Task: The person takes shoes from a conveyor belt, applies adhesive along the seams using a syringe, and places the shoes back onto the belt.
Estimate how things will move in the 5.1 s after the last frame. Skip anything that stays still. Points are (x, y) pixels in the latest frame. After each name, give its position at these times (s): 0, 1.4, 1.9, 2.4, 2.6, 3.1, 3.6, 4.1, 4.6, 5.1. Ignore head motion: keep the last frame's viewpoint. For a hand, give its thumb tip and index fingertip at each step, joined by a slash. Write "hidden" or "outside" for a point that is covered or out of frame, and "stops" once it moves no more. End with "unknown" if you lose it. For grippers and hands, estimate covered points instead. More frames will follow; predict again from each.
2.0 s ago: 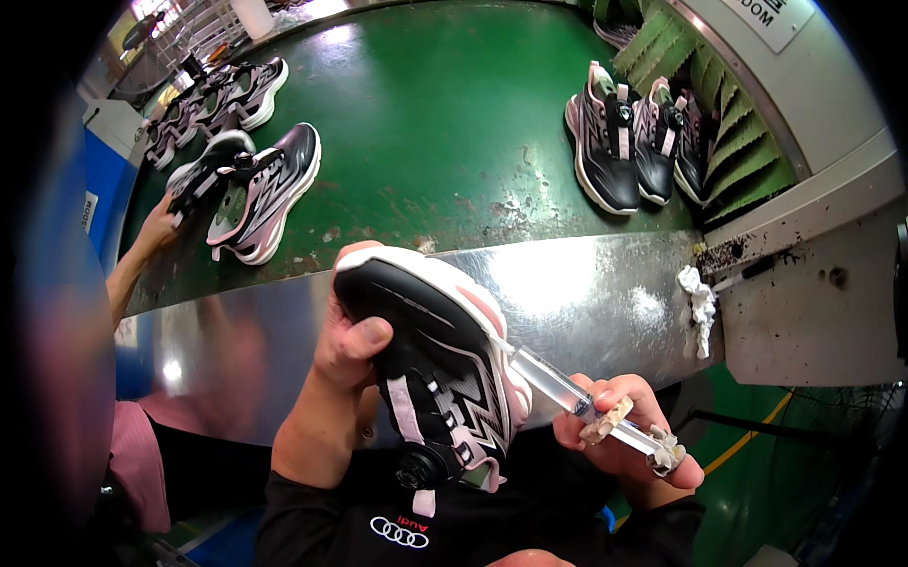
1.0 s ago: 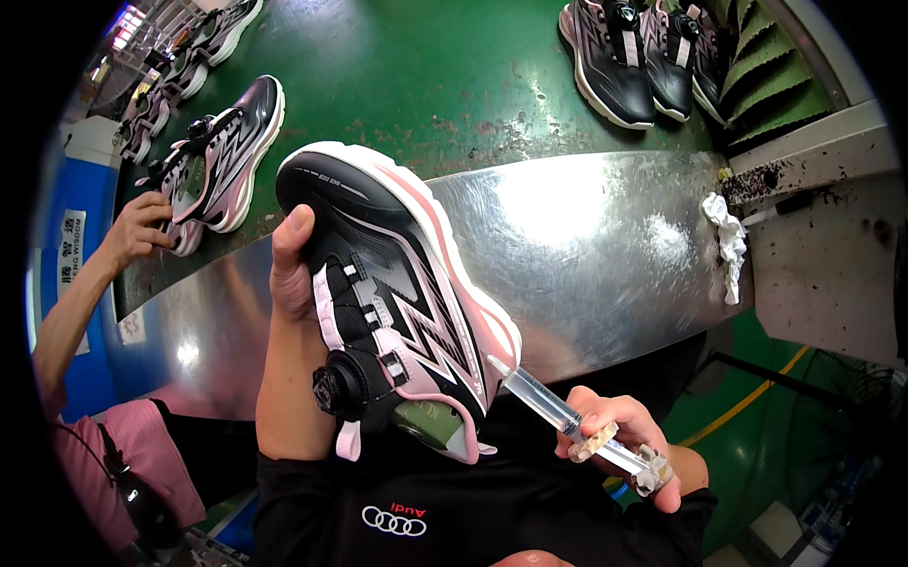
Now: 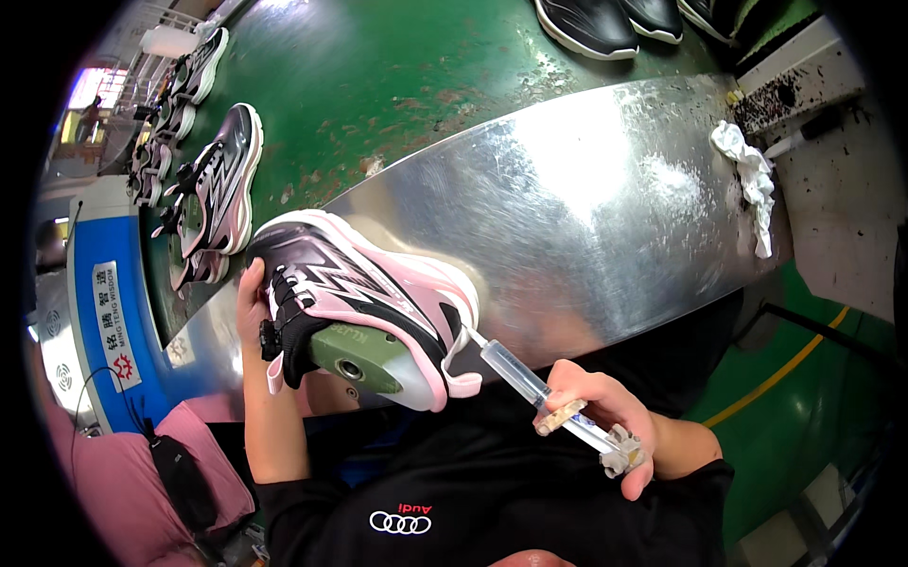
clear adhesive syringe: (546, 400) (500, 441) (562, 527) (621, 534) (615, 532) (593, 496) (583, 476) (578, 467) (659, 304) (621, 275)
black and pink sneaker: (366, 305) (388, 356) (390, 355) (428, 318) (437, 316) (439, 293) (436, 284) (428, 282) (374, 351) outside
left hand: (257, 258)/(289, 240) (370, 461)/(388, 394) (431, 457)/(468, 400) (513, 411)/(540, 314) (522, 403)/(540, 296) (531, 374)/(550, 325) (518, 375)/(562, 330) (512, 372)/(556, 330) (388, 454)/(422, 379) (440, 110)/(455, 102)
right hand: (637, 505)/(543, 398) (546, 556)/(490, 437) outside/(554, 528) outside/(609, 566) outside outside/(566, 523) (537, 538)/(550, 505) (535, 529)/(549, 495) (587, 383)/(660, 295) (570, 335)/(629, 235)

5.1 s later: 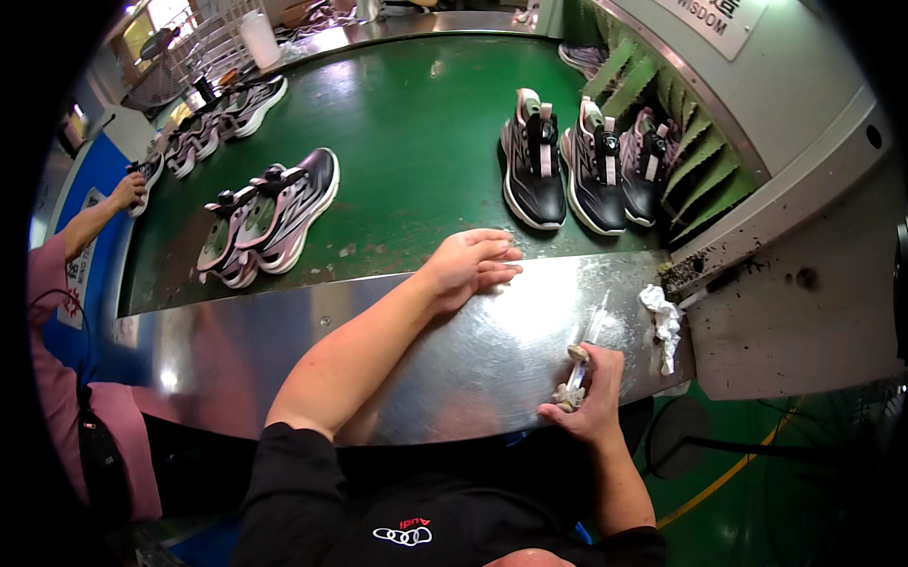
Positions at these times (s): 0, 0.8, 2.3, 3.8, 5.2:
clear adhesive syringe: (577, 371) (581, 354) (568, 372) (518, 376) (517, 440)
black and pink sneaker: (291, 211) (308, 190) (416, 347) (406, 338) (400, 339)
left hand: (498, 243)/(503, 240) (288, 211)/(280, 193) (392, 327)/(401, 260) (375, 318)/(397, 257) (348, 252)/(383, 246)
right hand: (535, 408)/(587, 347) (528, 401)/(581, 345) (687, 477)/(577, 361) (628, 469)/(532, 369) (587, 519)/(519, 441)

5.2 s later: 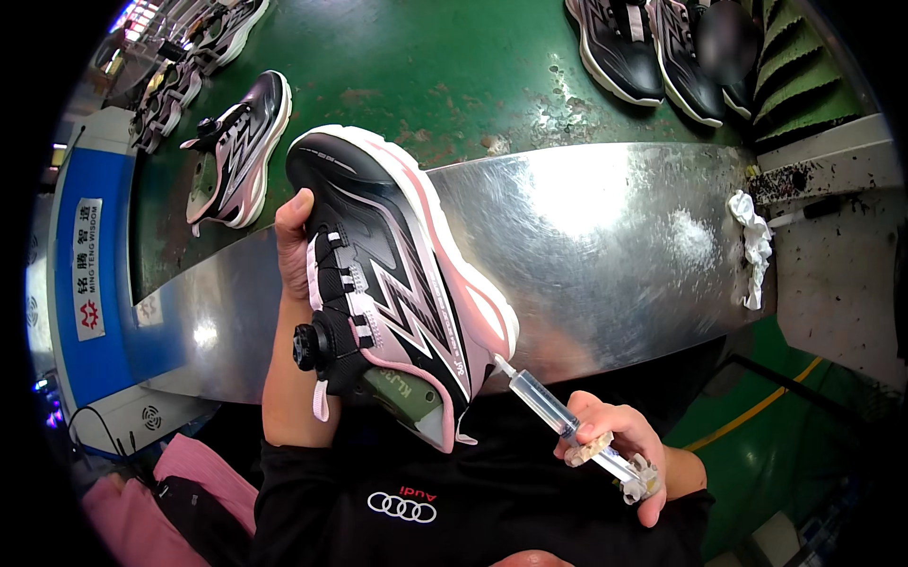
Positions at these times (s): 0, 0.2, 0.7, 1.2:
clear adhesive syringe: (572, 428) (568, 427) (558, 412) (525, 410)
black and pink sneaker: (400, 283) (392, 287) (364, 304) (358, 322)
left hand: (299, 190)/(350, 165) (296, 188)/(346, 163) (259, 250)/(290, 234) (253, 335)/(273, 322)
right hand: (650, 530)/(574, 434) (643, 527)/(570, 432) (606, 516)/(554, 412) (550, 515)/(524, 412)

